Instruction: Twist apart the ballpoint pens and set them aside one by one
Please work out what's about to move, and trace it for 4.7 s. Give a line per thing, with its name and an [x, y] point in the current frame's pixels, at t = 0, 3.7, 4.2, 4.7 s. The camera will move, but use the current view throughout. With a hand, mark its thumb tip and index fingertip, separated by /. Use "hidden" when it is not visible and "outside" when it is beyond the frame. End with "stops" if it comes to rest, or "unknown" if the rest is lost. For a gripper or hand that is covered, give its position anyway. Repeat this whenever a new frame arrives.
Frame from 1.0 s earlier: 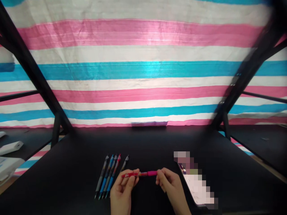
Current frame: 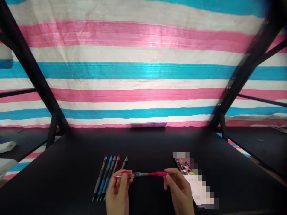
pink ballpoint pen: [146, 174] [130, 166] [129, 168] [122, 176]
left hand: [125, 173]/[124, 171] [133, 148]/[128, 140] [135, 150]/[131, 143] [130, 160]/[132, 153]

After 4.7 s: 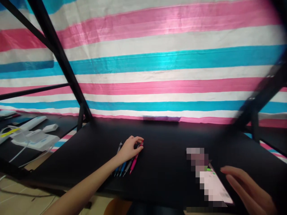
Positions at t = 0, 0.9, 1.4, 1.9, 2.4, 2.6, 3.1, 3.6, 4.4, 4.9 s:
left hand: [142, 148]/[144, 141] [139, 144]/[139, 141] stops
right hand: [226, 178]/[221, 172] [216, 175]/[205, 173] [219, 179]/[209, 179] [236, 181]/[226, 185] [224, 179]/[213, 179] [217, 180]/[207, 181] [220, 179]/[210, 180] [222, 178]/[212, 179] [222, 184]/[215, 190] [216, 175]/[205, 171]

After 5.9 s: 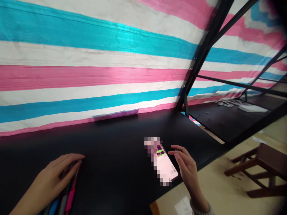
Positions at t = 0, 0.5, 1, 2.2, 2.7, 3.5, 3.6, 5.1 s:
pink ballpoint pen: [73, 188] [73, 188] [84, 187] [121, 181] stops
gray ballpoint pen: hidden [29, 199] [52, 192] [83, 204] [106, 183] [101, 188] [99, 187] [98, 188]
light blue ballpoint pen: hidden outside [61, 187] [105, 190] stops
gray ballpoint pen: hidden [41, 214] [65, 183] [109, 188] stops
blue pen with pink top: [55, 204] [55, 204] [74, 185] [113, 186] stops
gray ballpoint pen: [65, 195] [65, 195] [79, 181] [116, 185] stops
left hand: [80, 167]/[83, 159] [38, 196]/[42, 173] [79, 202]/[88, 177] [75, 206]/[92, 205] [100, 187]/[113, 178] [85, 192]/[88, 188] [82, 193]/[85, 188] [82, 197]/[83, 189]
right hand: [176, 153]/[168, 153] [176, 155]/[172, 153] [175, 155]/[172, 152] [125, 170]/[118, 171] [119, 180]/[116, 180] [116, 184]/[116, 182] [118, 181]/[118, 176] [122, 175]/[122, 177]

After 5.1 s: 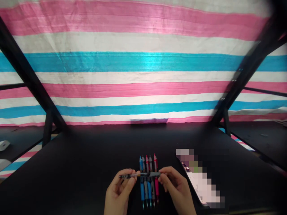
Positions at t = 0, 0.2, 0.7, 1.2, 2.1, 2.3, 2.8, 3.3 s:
left hand: [135, 176]/[132, 172] [131, 175]/[128, 171] [127, 174]/[125, 171] [128, 174]/[126, 172] [132, 175]/[130, 171] [132, 175]/[130, 172] [131, 174]/[129, 171] [132, 176]/[129, 174]
right hand: [160, 173]/[158, 175] [166, 173]/[165, 172] [174, 173]/[173, 171] [173, 174]/[171, 173] [160, 177]/[158, 169] [159, 176]/[157, 180] [157, 177]/[157, 176] [158, 174]/[165, 193]

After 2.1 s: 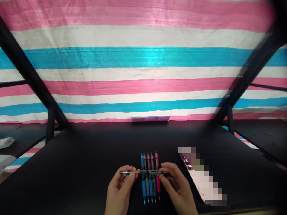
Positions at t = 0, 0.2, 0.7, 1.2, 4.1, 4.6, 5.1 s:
gray ballpoint pen: [144, 172] [143, 173] [143, 172] [142, 176] [95, 181] [96, 176] [96, 176]
left hand: [133, 172]/[131, 168] [134, 172]/[132, 169] [132, 171]/[130, 168] [133, 173]/[131, 171] [101, 162]/[99, 156] [134, 181]/[145, 175] [132, 170]/[141, 174]
right hand: [162, 174]/[160, 166] [160, 174]/[159, 177] [159, 174]/[158, 173] [159, 172]/[166, 190] unknown

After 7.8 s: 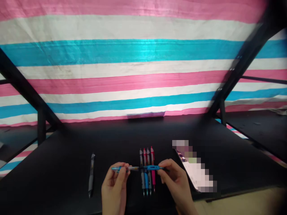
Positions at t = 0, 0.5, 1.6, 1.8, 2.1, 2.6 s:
left hand: [124, 167]/[122, 165] [117, 167]/[115, 167] [131, 168]/[128, 166] [129, 167]/[127, 167] stops
right hand: [157, 169]/[159, 169] [167, 165]/[166, 165] [157, 166]/[158, 182] [155, 168]/[152, 175] [153, 169]/[154, 181] [153, 170]/[153, 175]

